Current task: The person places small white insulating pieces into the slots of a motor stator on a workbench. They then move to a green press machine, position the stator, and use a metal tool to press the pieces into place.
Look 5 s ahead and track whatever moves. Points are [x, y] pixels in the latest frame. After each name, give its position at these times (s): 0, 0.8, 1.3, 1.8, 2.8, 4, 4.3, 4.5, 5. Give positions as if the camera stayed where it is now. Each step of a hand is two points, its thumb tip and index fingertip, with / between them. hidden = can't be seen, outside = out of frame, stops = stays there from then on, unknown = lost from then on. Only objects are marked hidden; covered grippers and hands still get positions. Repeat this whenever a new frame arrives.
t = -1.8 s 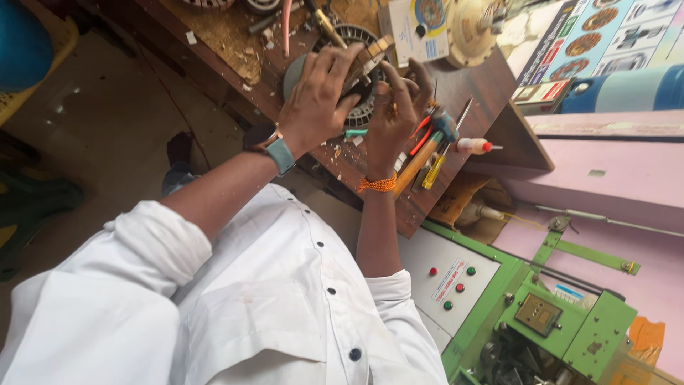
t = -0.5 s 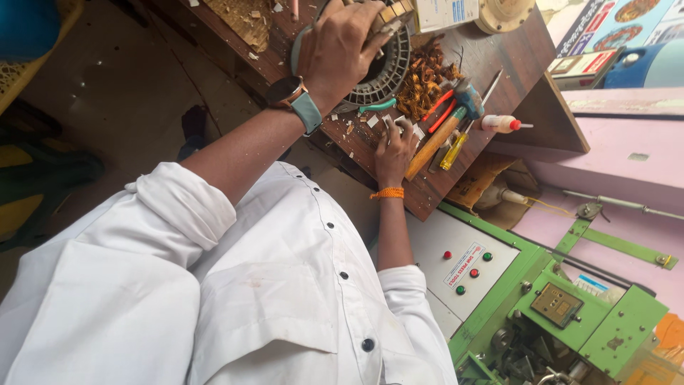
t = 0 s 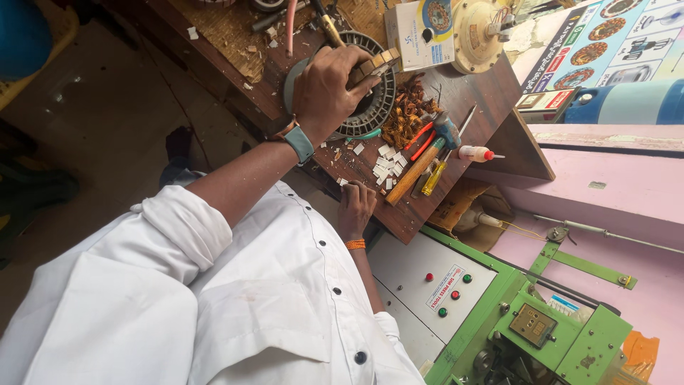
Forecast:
slotted motor stator with shaft: [372, 67] [360, 80] [360, 80] [360, 80] [359, 74] [370, 55] [369, 61] [375, 58] [358, 76]
small white insulating piece: [342, 182] [381, 179] [393, 177] [402, 179] [364, 84] hidden hidden hidden hidden
left hand: [377, 81]/[366, 61] [370, 193]/[394, 173] [387, 208]/[403, 189] [396, 177]/[395, 168] [335, 104]/[347, 55] [366, 67]/[361, 45] [368, 73]/[357, 55] [373, 68]/[363, 52] outside/[347, 20]
right hand: [343, 189]/[347, 188] [388, 177]/[386, 168] [406, 183]/[411, 179] [410, 183]/[414, 175] [368, 90]/[369, 90] [383, 157]/[389, 153] [378, 149]/[387, 142] stops

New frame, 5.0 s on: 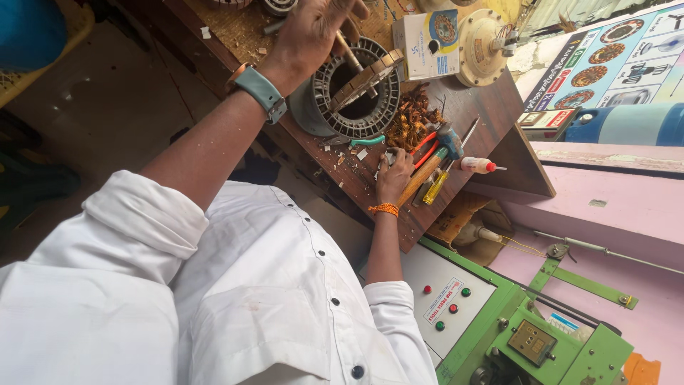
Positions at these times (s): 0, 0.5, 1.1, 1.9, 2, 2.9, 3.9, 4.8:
slotted motor stator with shaft: [366, 80] [366, 80] [366, 80] [366, 80] [366, 80] [381, 68] [380, 68] [369, 83]
small white insulating piece: hidden [387, 151] [381, 185] hidden hidden hidden hidden hidden
small white insulating piece: hidden hidden hidden hidden hidden hidden [353, 185] [390, 187]
left hand: [349, 5]/[357, 29] [339, 17]/[329, 48] [368, 200]/[389, 179] [414, 189]/[402, 173] [414, 186]/[406, 170] [354, 88]/[379, 48] [382, 78]/[376, 61] [385, 202]/[397, 181]
right hand: [384, 155]/[394, 150] [387, 157]/[397, 145] [385, 182]/[387, 176] [418, 186]/[409, 178] [420, 178]/[413, 177] [379, 89]/[383, 85] [345, 200]/[354, 188] [398, 179]/[395, 179]

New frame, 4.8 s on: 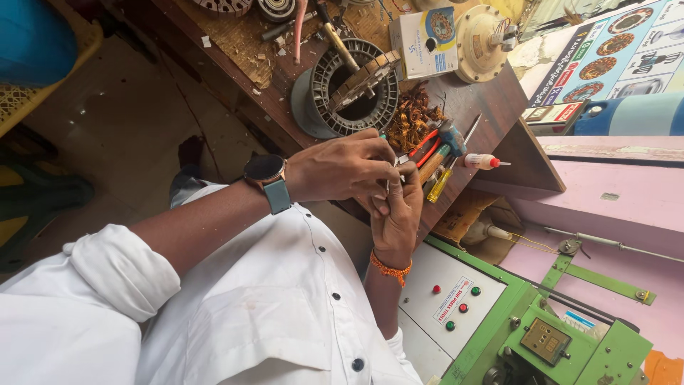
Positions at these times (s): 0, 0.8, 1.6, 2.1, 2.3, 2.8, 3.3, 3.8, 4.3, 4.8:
slotted motor stator with shaft: [363, 80] [369, 74] [384, 62] [376, 64] [374, 67] [364, 79] [364, 79] [364, 79] [364, 79] [370, 76]
small white insulating piece: [389, 184] [394, 120] hidden hidden hidden hidden hidden hidden hidden hidden
small white insulating piece: hidden hidden hidden hidden hidden [353, 196] [361, 194] [372, 192] [387, 189] [388, 106]
left hand: [384, 199]/[395, 177] [365, 99]/[362, 84] [380, 79]/[377, 46] [382, 82]/[367, 39] [377, 67]/[358, 50] [350, 51]/[351, 49] [369, 196]/[360, 187] [381, 208]/[387, 192] [405, 169]/[387, 174] [360, 97]/[359, 76]
right hand: [397, 176]/[395, 176] [393, 126]/[394, 128] [397, 175]/[395, 170] [383, 157]/[388, 152] [382, 156]/[385, 147] [347, 201]/[357, 191] [385, 186]/[389, 186] [389, 193]/[389, 188] [397, 176]/[401, 174] [386, 116]/[397, 112]

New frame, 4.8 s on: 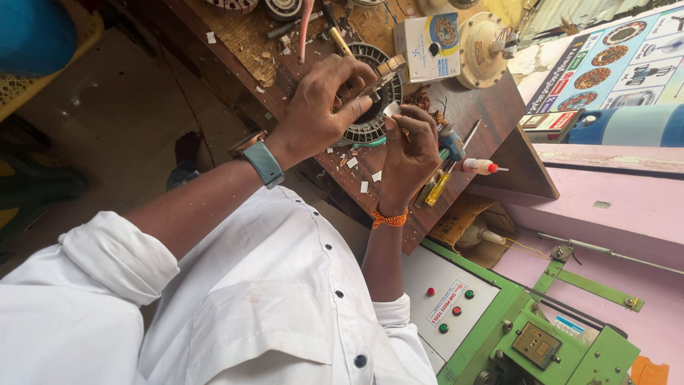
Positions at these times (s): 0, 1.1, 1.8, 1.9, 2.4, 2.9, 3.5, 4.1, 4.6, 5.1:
slotted motor stator with shaft: [376, 79] [382, 72] [394, 68] [393, 67] [387, 64] [371, 84] [371, 84] [371, 84] [371, 84] [377, 80]
small white insulating piece: hidden hidden hidden hidden hidden hidden [396, 174] [405, 187] [389, 139] [373, 90]
left hand: [365, 99]/[365, 78] [363, 94]/[372, 64] [383, 74]/[385, 53] [385, 75]/[381, 53] [393, 77]/[378, 52] [398, 130]/[401, 102] [393, 167]/[399, 125] [404, 201]/[426, 182] [429, 178]/[411, 167] [366, 103]/[380, 59]
right hand: [389, 119]/[400, 115] [383, 84]/[385, 82] [396, 167]/[399, 163] [394, 161]/[401, 157] [396, 162]/[402, 163] [405, 172]/[410, 166] [401, 173]/[399, 171] [412, 188]/[409, 180] [425, 179]/[422, 175] [379, 94]/[383, 92]

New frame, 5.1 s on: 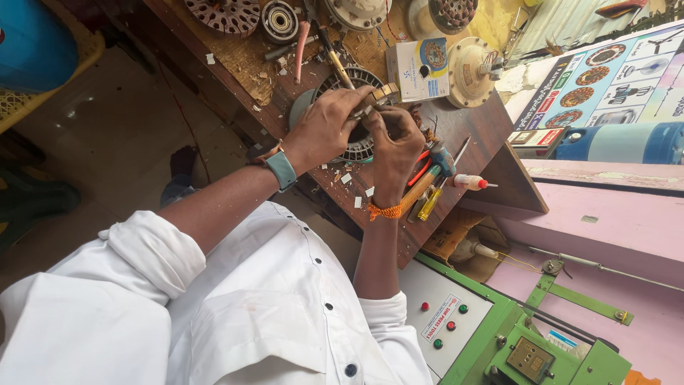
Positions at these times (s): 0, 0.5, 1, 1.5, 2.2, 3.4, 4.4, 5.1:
slotted motor stator with shaft: [370, 102] [375, 93] [432, 146] outside outside outside outside outside
left hand: [360, 122]/[372, 81] [380, 105]/[373, 82] [430, 157]/[422, 141] [408, 382]/[380, 364] outside outside outside outside
right hand: [372, 114]/[375, 111] [389, 140]/[390, 130] [357, 230]/[388, 211] outside outside outside outside outside

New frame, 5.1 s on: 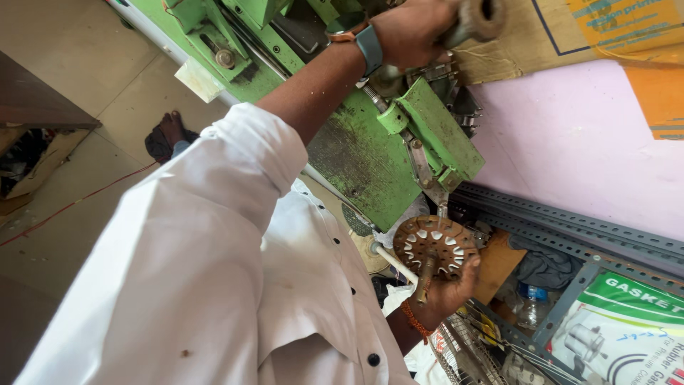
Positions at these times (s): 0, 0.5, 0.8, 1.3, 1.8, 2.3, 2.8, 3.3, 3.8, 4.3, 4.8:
slotted motor stator with shaft: [434, 249] [434, 254] [462, 166] outside outside stops
grey metal rod with flanged ends: [436, 45] [437, 34] [438, 26] stops
round shiny metal press tool: hidden hidden hidden hidden hidden hidden hidden hidden [205, 6] [252, 145] [350, 213]
right hand: [480, 260]/[463, 236] [482, 269]/[468, 244] [520, 194]/[487, 162] outside [485, 159]/[477, 158] [522, 244]/[507, 247] [506, 257]/[487, 255] [466, 323]/[444, 319] [355, 184]/[342, 186] [281, 145]/[278, 131] [353, 212]/[360, 185]

